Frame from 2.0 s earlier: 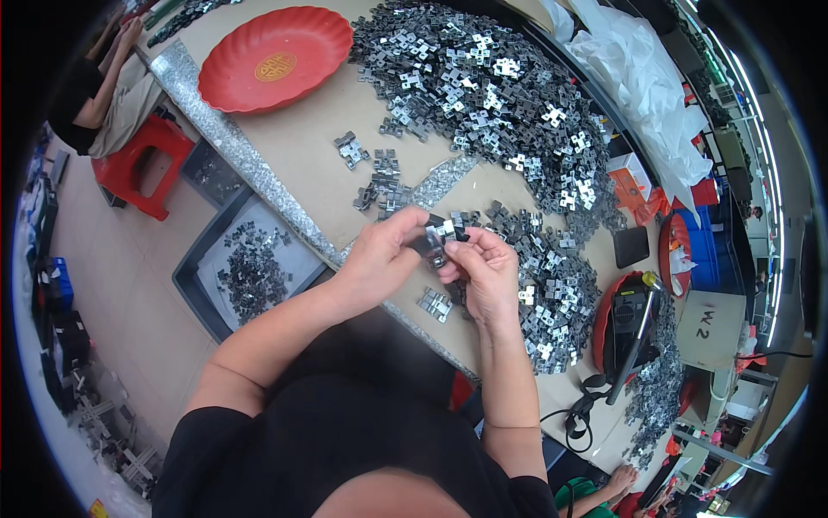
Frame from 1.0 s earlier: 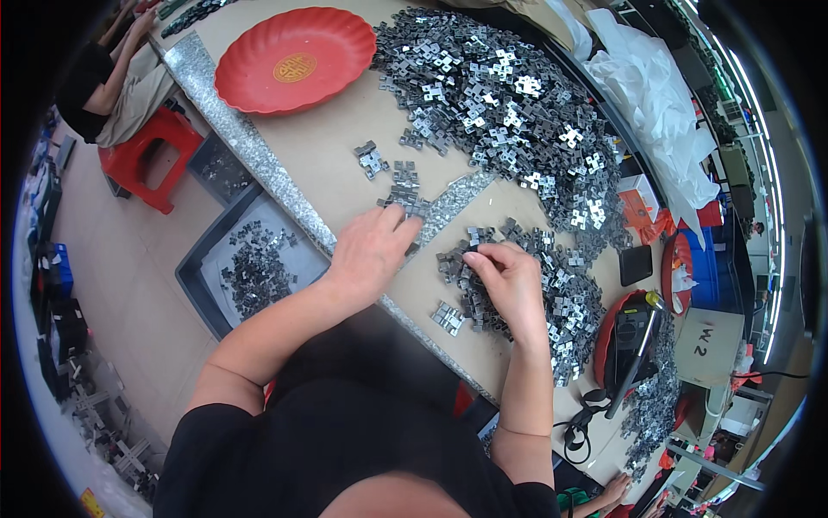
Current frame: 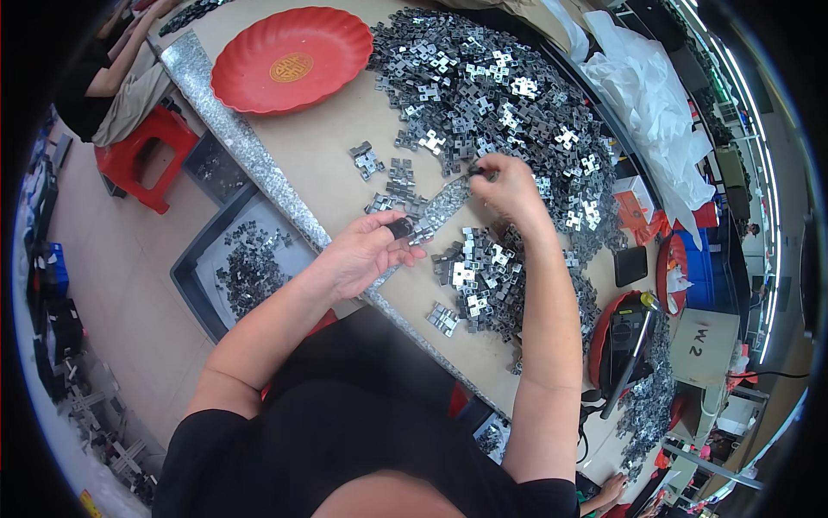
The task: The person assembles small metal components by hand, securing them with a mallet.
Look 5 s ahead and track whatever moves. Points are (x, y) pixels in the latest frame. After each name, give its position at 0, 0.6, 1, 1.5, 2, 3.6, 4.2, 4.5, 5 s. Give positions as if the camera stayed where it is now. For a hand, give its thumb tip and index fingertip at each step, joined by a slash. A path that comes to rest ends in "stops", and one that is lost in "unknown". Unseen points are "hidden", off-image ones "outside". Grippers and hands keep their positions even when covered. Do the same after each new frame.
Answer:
small metal hinge plate: (417, 232) (426, 227) (427, 221) (449, 238) (453, 242) hidden hidden hidden hidden
small metal hinge plate: hidden (465, 168) (468, 214) (453, 249) (449, 257) hidden hidden hidden hidden
small metal hinge plate: hidden hidden hidden hidden hidden (410, 210) (432, 212) (432, 195) (422, 189)
small metal hinge plate: hidden hidden hidden hidden hidden hidden (452, 213) (455, 192) (453, 187)
left hand: (401, 234)/(418, 220) (413, 229)/(424, 221) (411, 215)/(424, 211) (436, 235)/(448, 234) (440, 259)/(452, 246) (396, 217)/(409, 200) (422, 216)/(433, 206) (423, 205)/(429, 189) (403, 205)/(413, 185)
right hand: (476, 183)/(478, 174) (462, 170)/(480, 159) (478, 213)/(474, 204) (461, 248)/(460, 235) (465, 254)/(461, 249) (481, 182)/(490, 167) (448, 217)/(453, 204) (451, 201)/(454, 190) (465, 198)/(467, 187)

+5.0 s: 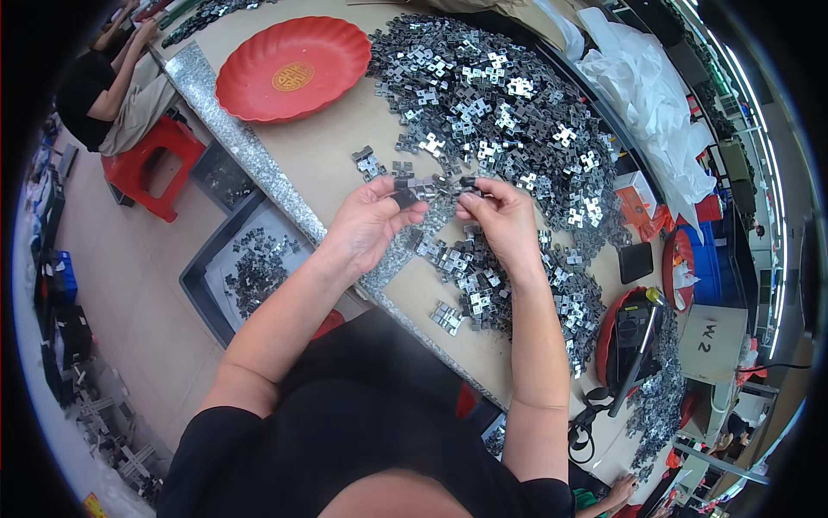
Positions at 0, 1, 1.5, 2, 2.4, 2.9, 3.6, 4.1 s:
small metal hinge plate: (422, 190) (448, 234) (452, 240) (445, 243) (461, 235) hidden hidden hidden
small metal hinge plate: (453, 188) (452, 242) (448, 251) (445, 249) (461, 237) hidden hidden hidden
small metal hinge plate: hidden hidden hidden hidden hidden hidden (444, 211) (460, 235)
small metal hinge plate: hidden hidden hidden hidden hidden hidden (476, 229) (461, 249)
left hand: (404, 206)/(413, 187) (433, 228)/(446, 222) (433, 259)/(451, 243) (415, 264)/(435, 248) (419, 198)/(435, 184) (433, 186)/(438, 179) (426, 227)/(448, 212) (442, 233)/(453, 230)
right hand: (465, 198)/(466, 187) (458, 241)/(458, 226) (460, 252)/(457, 241) (450, 250)/(451, 249) (472, 240)/(473, 239) (500, 176)/(513, 161) (490, 234)/(487, 218) (474, 252)/(479, 231)

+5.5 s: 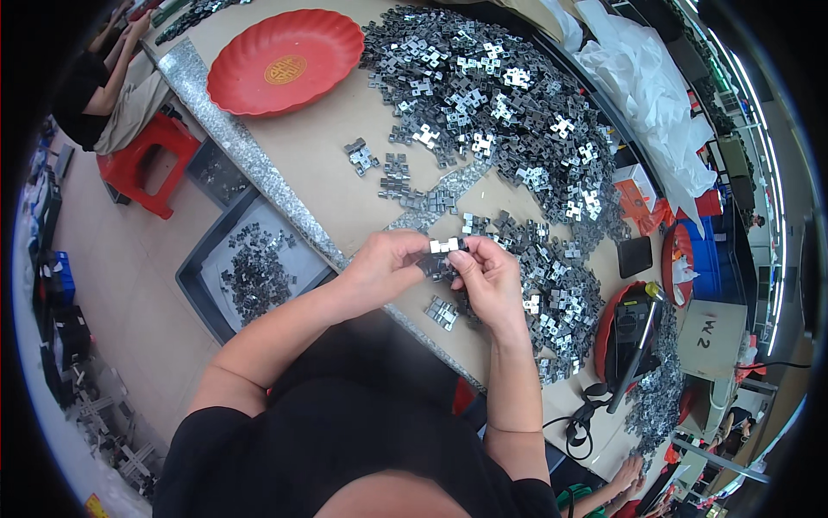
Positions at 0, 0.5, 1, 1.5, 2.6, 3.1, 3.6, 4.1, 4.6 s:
small metal hinge plate: (444, 247) (464, 238) hidden hidden hidden hidden hidden hidden hidden
small metal hinge plate: (444, 254) (464, 241) hidden hidden hidden hidden hidden hidden hidden
small metal hinge plate: hidden hidden (420, 192) (432, 203) (445, 233) (433, 236) hidden hidden hidden
small metal hinge plate: hidden hidden hidden hidden (392, 187) (392, 187) (392, 190) (409, 204) (438, 204)
left hand: (423, 270)/(439, 265) (405, 207)/(414, 201) (417, 194)/(427, 189) (419, 197)/(426, 195) (434, 251)/(451, 235) (400, 256)/(420, 242) (376, 209)/(383, 185) (403, 209)/(410, 196) (419, 216)/(431, 203)
right hand: (452, 254)/(451, 251) (477, 233)/(480, 229) (487, 161)/(499, 142) (495, 169)/(500, 156) (453, 244)/(452, 237) (439, 246)/(443, 241) (490, 197)/(500, 193) (489, 208)/(488, 193) (487, 212)/(487, 204)

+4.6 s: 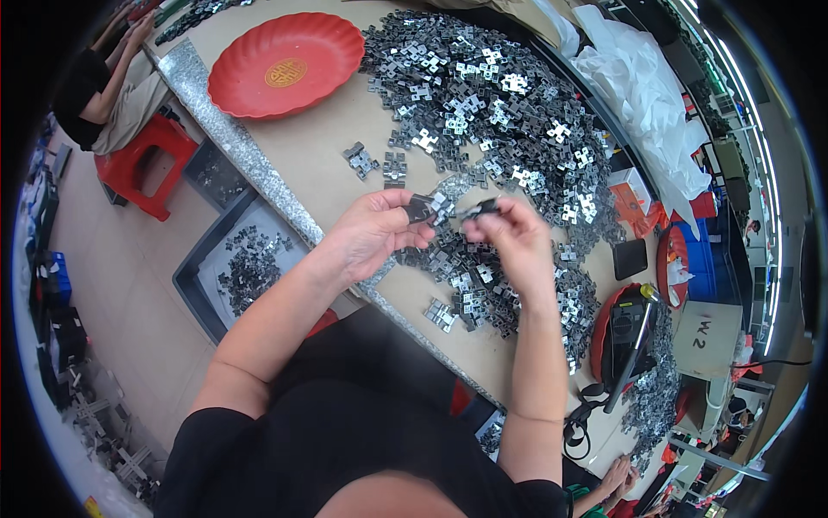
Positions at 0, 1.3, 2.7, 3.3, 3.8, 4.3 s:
small metal hinge plate: (437, 207) (445, 243) hidden hidden hidden hidden
small metal hinge plate: (395, 168) (395, 168) hidden (432, 228) (438, 235) (441, 240)
left hand: (419, 219)/(430, 206) (423, 252)/(445, 241) (369, 206)/(381, 180) (423, 223)/(436, 205) (432, 236)/(438, 221) (436, 248)/(444, 235)
right hand: (485, 216)/(485, 207) (456, 253)/(453, 239) (480, 185)/(487, 168) (439, 244)/(443, 229) (442, 252)/(442, 234) (447, 252)/(445, 243)

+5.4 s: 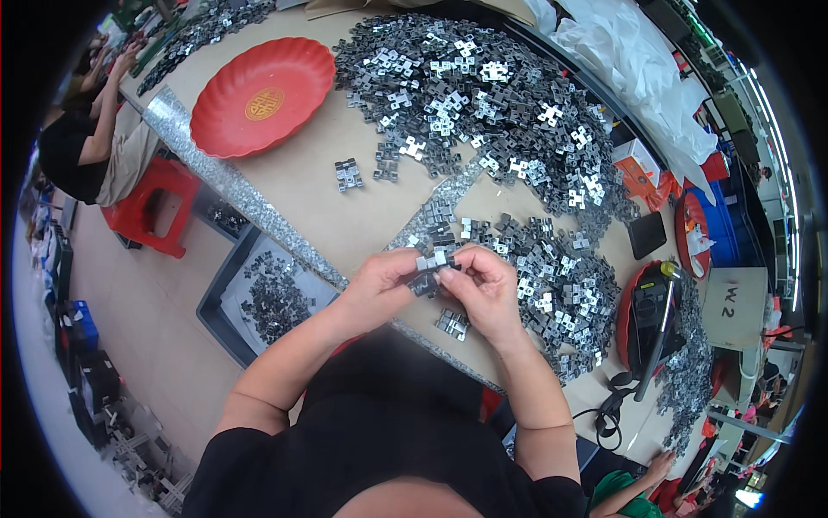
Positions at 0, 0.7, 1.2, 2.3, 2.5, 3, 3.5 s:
red scalloped plate: (263, 98) (229, 133) (372, 350) (422, 371) stops
yellow-tipped mallet: (662, 335) (662, 335) (662, 312) (483, 260) (509, 251) (534, 263) (511, 348)
left hand: (434, 283)/(438, 283) (207, 218)/(211, 202) (329, 393)/(333, 393) (419, 267)/(423, 225) (454, 265)/(465, 223) (367, 179)/(350, 163) (361, 180)/(359, 163)
right hand: (444, 274)/(445, 269) (622, 309)/(629, 303) (649, 326)/(656, 333) (462, 308)/(456, 282) (490, 295)/(487, 270) (510, 311)/(506, 306) (490, 396)/(486, 394)

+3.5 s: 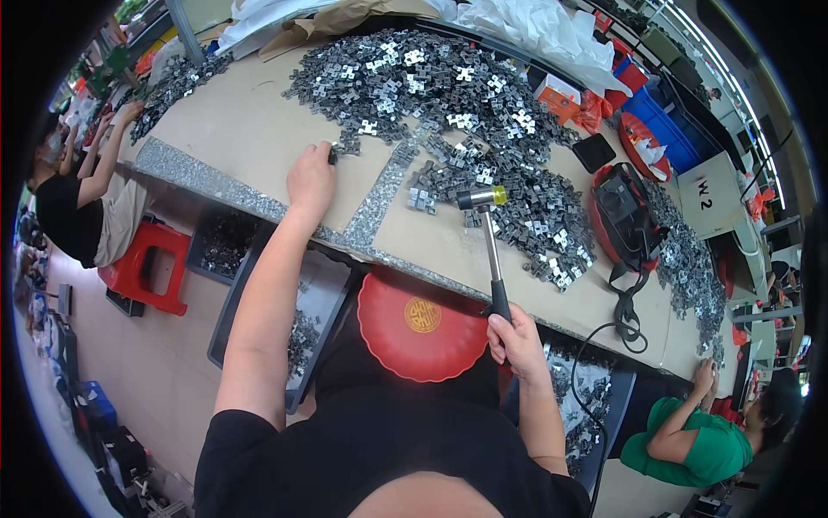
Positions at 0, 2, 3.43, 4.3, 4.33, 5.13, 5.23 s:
yellow-tipped mallet: (494, 263) (507, 317) (500, 302) (517, 307) (525, 304) (510, 291) (505, 289)
small metal hinge: (422, 201) (422, 201) (450, 246) (463, 251) (462, 258) hidden hidden
small metal hinge: hidden hidden (423, 199) (423, 199) (423, 199) (444, 217) (450, 223)
left hand: (329, 167)/(324, 155) (448, 277)/(459, 233) (431, 264)/(441, 221) (442, 273)/(456, 228) (441, 278)/(458, 237) (422, 228)/(433, 206) (426, 234)/(434, 219)
right hand: (493, 319)/(490, 321) (512, 365)/(523, 345) (506, 354)/(516, 332) (516, 358)/(524, 337) (521, 357)/(529, 335) (513, 343)/(520, 322) (508, 341)/(516, 321)

